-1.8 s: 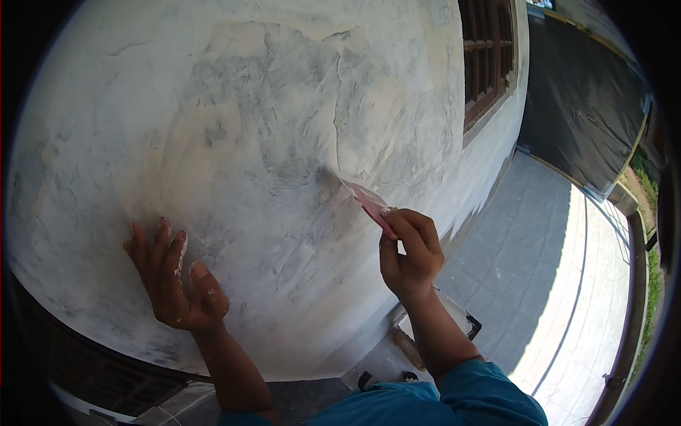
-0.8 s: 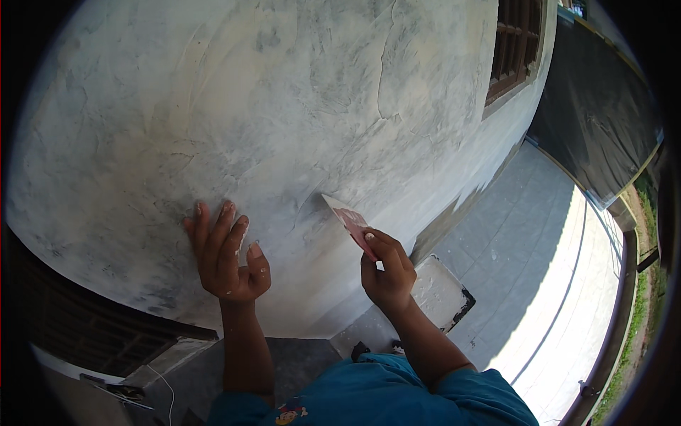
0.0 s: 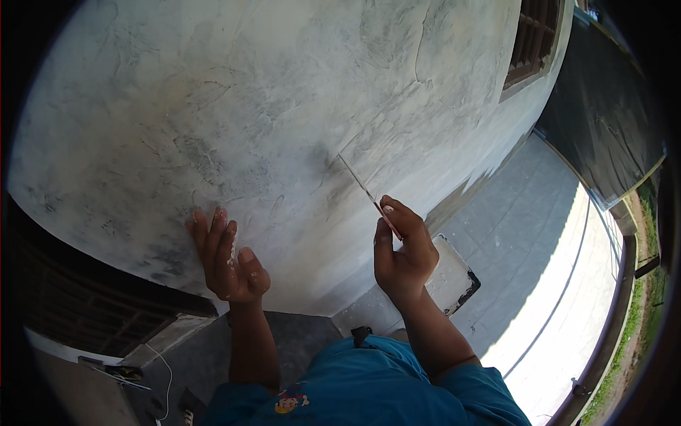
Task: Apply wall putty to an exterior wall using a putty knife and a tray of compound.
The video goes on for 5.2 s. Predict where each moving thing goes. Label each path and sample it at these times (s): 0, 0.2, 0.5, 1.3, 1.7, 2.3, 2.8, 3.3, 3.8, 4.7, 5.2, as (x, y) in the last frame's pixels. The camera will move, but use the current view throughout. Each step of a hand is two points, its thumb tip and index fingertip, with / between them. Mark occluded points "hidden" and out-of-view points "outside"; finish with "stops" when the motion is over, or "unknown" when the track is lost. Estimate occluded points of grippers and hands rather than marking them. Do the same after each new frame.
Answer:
red plastic putty knife: (371, 198) (295, 223) (291, 239) (392, 263) (436, 309) (440, 297) (432, 305) (440, 294) (452, 287) (438, 306) (448, 296)
left hand: (241, 252)/(229, 221) (217, 265)/(199, 239) (179, 268)/(137, 265) (258, 272)/(222, 257) (386, 300)/(380, 290) (410, 304)/(415, 314) unknown
right hand: (383, 224)/(386, 212) (310, 253)/(305, 243) (315, 260)/(313, 253) (407, 272)/(404, 260) (442, 311)/(442, 306) (448, 296)/(449, 295) (439, 301)/(439, 302) (443, 302)/(441, 296) (458, 287)/(458, 286) (447, 303)/(445, 303) (453, 299)/(454, 297)

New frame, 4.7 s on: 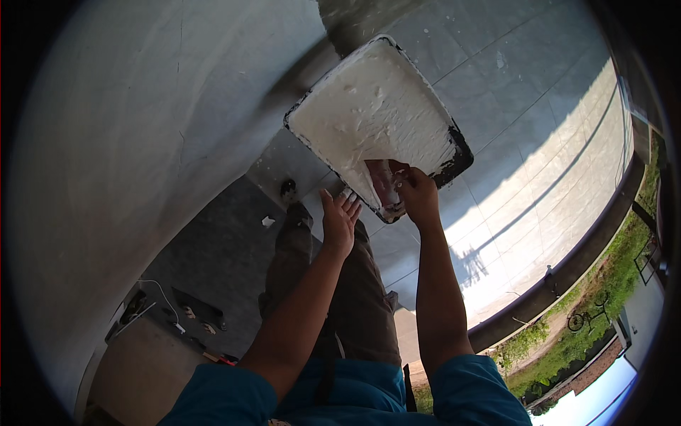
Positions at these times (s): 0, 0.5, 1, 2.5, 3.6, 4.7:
red plastic putty knife: (384, 181) (403, 165) (409, 167) (416, 166) hidden hidden
right hand: (400, 181)/(399, 174) (414, 175)/(417, 165) (422, 183)/(423, 172) (434, 185)/(426, 174) unknown

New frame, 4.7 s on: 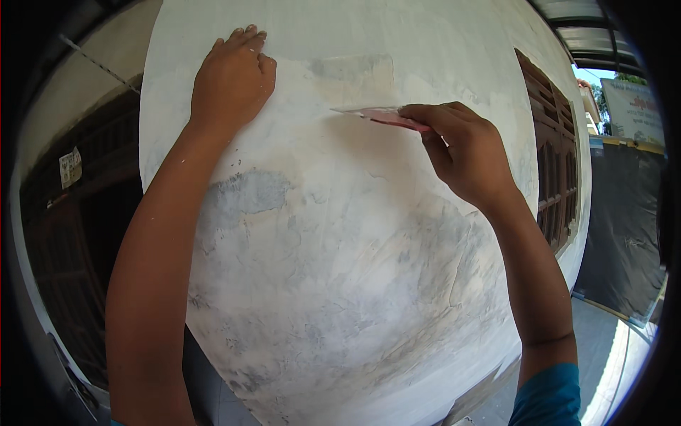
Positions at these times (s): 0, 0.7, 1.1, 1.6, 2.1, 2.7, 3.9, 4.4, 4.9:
red plastic putty knife: (385, 116) (381, 45) (385, 86) (387, 83) (381, 210) (377, 225) (402, 143) (388, 221) (412, 186)
left hand: (256, 54)/(256, 35) (260, 56)/(267, 31) (255, 62)/(260, 36) (255, 62)/(259, 34) (245, 65)/(254, 35) (253, 64)/(262, 36) (253, 60)/(247, 38) (258, 59)/(251, 36) (260, 58)/(252, 36)
right hand: (424, 125)/(406, 105) (426, 74)/(408, 58) (429, 96)/(413, 89) (428, 87)/(415, 83) (411, 199)/(410, 196) (406, 221)/(398, 204) (435, 176)/(419, 153) (414, 245)/(404, 223) (441, 178)/(437, 165)

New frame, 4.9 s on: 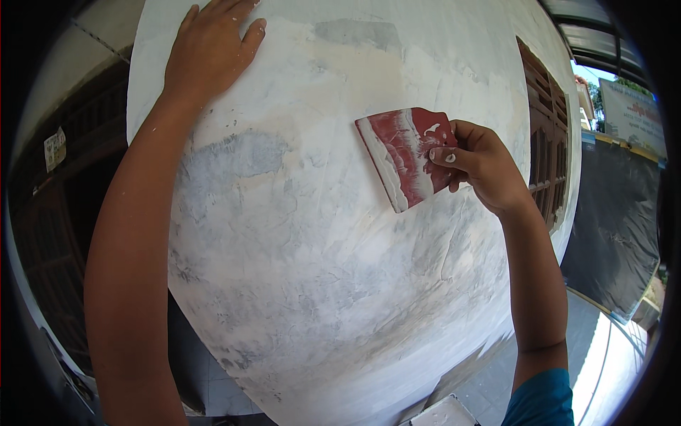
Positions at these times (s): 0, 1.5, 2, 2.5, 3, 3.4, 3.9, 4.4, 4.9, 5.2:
red plastic putty knife: (405, 155) (366, 121) (337, 115) (360, 102) (348, 78) (411, 61) (396, 52) (360, 163) (335, 324) (355, 206)
right hand: (435, 149)/(431, 135) (390, 141)/(382, 127) (363, 138)/(349, 120) (378, 137)/(366, 113) (375, 111)/(364, 94) (428, 101)/(417, 82) (417, 89)/(402, 69) (389, 208)/(378, 181) (358, 339)/(344, 331) (370, 243)/(361, 224)

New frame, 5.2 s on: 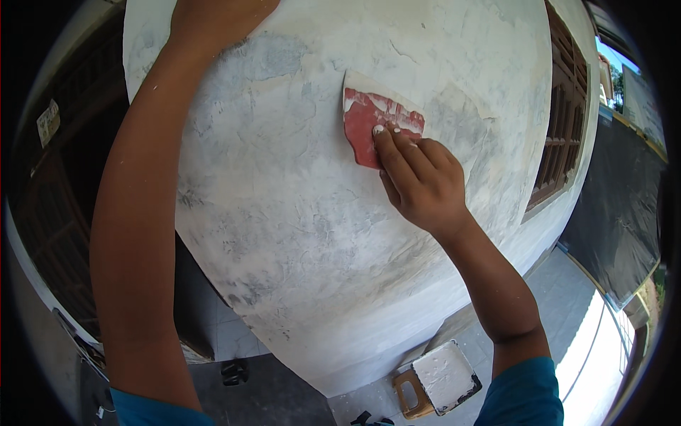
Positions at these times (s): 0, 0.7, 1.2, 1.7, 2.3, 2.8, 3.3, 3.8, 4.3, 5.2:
red plastic putty knife: (378, 118) (347, 256) (369, 206) (417, 349) (452, 395) (438, 395) (439, 399) (442, 395) (432, 399) (439, 393)
left hand: outside (320, 152)/(290, 71) (314, 253)/(291, 188) (334, 316)/(316, 286) (376, 382)/(357, 373) (406, 390)/(414, 403) unknown
right hand: (392, 160)/(385, 137) (371, 271)/(361, 257) (384, 237)/(375, 219) (422, 361)/(421, 355) (456, 399)/(454, 397) (448, 394)/(447, 391) (448, 398)/(448, 396) (452, 394)/(451, 393) (443, 396)/(443, 395) (448, 392)/(445, 391)

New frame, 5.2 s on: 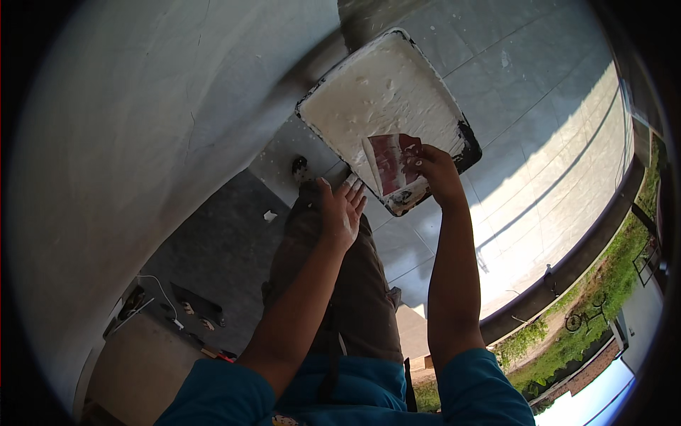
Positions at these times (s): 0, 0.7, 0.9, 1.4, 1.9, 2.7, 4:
red plastic putty knife: (392, 162) (420, 144) (421, 146) (412, 152) (415, 157) (460, 157) hidden
right hand: (412, 163)/(405, 155) (431, 156)/(431, 146) (436, 159)/(436, 148) (424, 162)/(425, 153) (426, 167)/(428, 158) (472, 180)/(476, 165) unknown

